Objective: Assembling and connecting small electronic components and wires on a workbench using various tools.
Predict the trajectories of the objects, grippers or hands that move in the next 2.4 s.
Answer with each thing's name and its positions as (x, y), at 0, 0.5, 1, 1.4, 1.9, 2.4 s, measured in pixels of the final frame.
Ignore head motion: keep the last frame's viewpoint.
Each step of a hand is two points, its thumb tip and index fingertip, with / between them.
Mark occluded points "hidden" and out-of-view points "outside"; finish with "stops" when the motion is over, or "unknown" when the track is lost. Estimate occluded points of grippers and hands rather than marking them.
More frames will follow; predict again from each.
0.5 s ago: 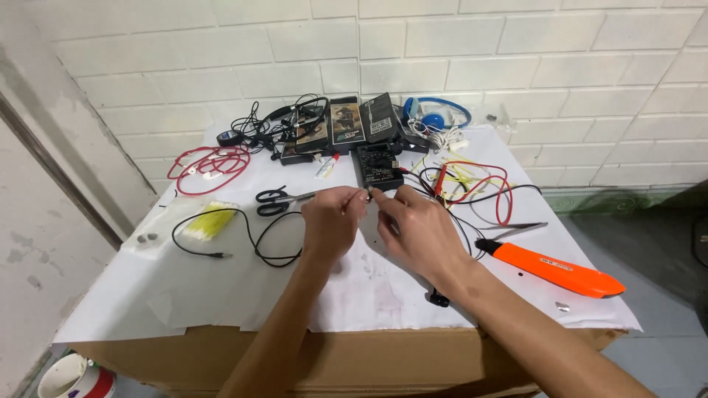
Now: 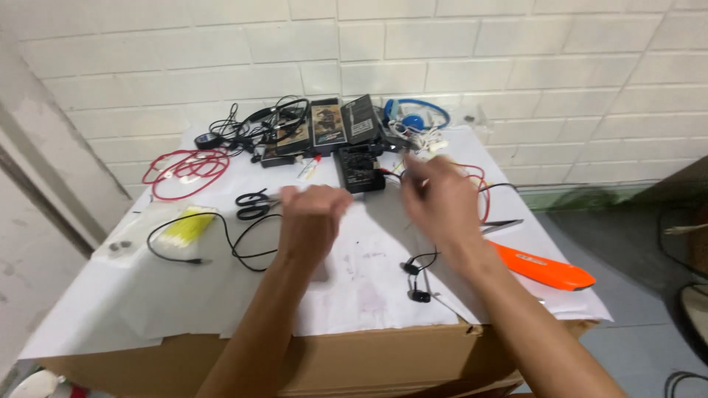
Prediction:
light blue slim lighter: (414, 177) (511, 140) (383, 230) (396, 251) stops
translucent glue stick: hidden (327, 199) (327, 199) (345, 194) (369, 188) (389, 199)
left hand: (346, 203)/(347, 210) (321, 187)/(319, 150) (292, 175)/(265, 148) (307, 211)/(297, 201) (335, 192)/(333, 183) (324, 196)/(329, 187)
right hand: (408, 186)/(407, 172) (504, 148)/(507, 114) (384, 236)/(373, 228) (380, 228)/(370, 209) (373, 191)/(366, 206) (395, 189)/(363, 178)

